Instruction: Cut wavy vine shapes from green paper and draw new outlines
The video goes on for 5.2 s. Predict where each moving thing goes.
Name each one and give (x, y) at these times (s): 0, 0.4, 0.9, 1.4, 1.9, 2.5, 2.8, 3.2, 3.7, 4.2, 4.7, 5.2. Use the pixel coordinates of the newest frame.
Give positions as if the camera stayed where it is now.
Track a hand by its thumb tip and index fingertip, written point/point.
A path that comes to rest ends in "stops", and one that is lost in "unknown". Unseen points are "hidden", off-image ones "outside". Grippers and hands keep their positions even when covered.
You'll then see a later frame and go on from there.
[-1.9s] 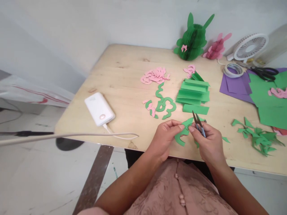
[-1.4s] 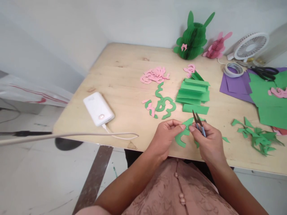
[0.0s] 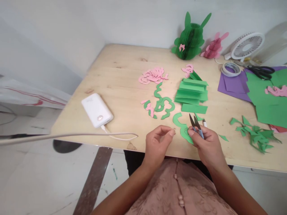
wavy green paper cutout: (183, 128) (183, 128) (178, 122) (179, 123) (180, 124) (180, 123) (180, 123) (180, 123) (180, 123) (179, 124) (182, 126) (183, 121)
small blue-handled thread snips: (197, 127) (195, 128) (193, 133) (191, 137) (191, 137) (190, 137) (190, 137) (190, 136) (190, 136) (200, 129) (197, 128) (202, 125)
left hand: (173, 131)/(174, 134) (184, 133)/(181, 136) (180, 127)/(176, 130) (182, 128)/(176, 130) (183, 129)/(177, 131) (182, 128)/(178, 132) (183, 128)/(178, 131) (184, 128)/(178, 130) (183, 128)/(178, 131) (182, 129)/(177, 132) (184, 131)/(178, 133) (178, 129)/(181, 132)
right hand: (187, 131)/(187, 134) (186, 131)/(186, 134) (195, 135)/(187, 139) (190, 138)/(186, 144) (190, 138)/(197, 152) (189, 137)/(185, 145) (189, 138)/(184, 144) (189, 138)/(184, 142) (189, 137)/(185, 143) (197, 134)/(190, 133) (187, 132)/(187, 135) (191, 128)/(191, 124)

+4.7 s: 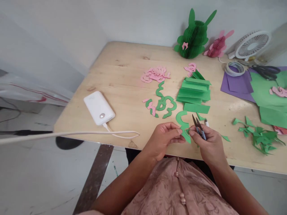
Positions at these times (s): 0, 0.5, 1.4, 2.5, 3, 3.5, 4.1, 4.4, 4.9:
wavy green paper cutout: (184, 126) (185, 121) (188, 136) (178, 131) (177, 134) stops
small blue-handled thread snips: (199, 128) (204, 125) (199, 127) (194, 130) (190, 138) stops
left hand: (186, 131)/(180, 133) (180, 129)/(183, 132) (178, 131)/(184, 131) (180, 126)/(176, 129) (179, 130)/(176, 131) stops
right hand: (189, 132)/(189, 134) (194, 127)/(193, 124) (191, 131)/(194, 140) (195, 133)/(189, 137) (190, 139)/(185, 144) (189, 139)/(184, 145) (189, 139)/(184, 145) (188, 140)/(183, 144) (188, 140)/(185, 147)

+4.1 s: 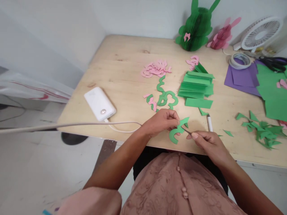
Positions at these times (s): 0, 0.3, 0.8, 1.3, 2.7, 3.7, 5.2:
left hand: (182, 125)/(179, 125) (181, 125)/(179, 125) (182, 126)/(179, 125) (182, 125)/(178, 125) (186, 131)/(179, 130) (183, 128)/(177, 129) (183, 127)/(178, 129)

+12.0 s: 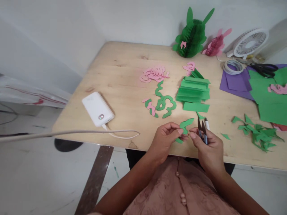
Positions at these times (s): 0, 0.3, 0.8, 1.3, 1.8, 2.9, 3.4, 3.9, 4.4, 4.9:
small blue-handled thread snips: (203, 130) (201, 131) (200, 132) (195, 138) stops
right hand: (188, 133)/(189, 132) (188, 132)/(188, 134) (203, 134)/(191, 133) (194, 138)/(189, 145) (193, 137)/(187, 143) (193, 139)/(188, 144) (194, 139)/(189, 145) stops

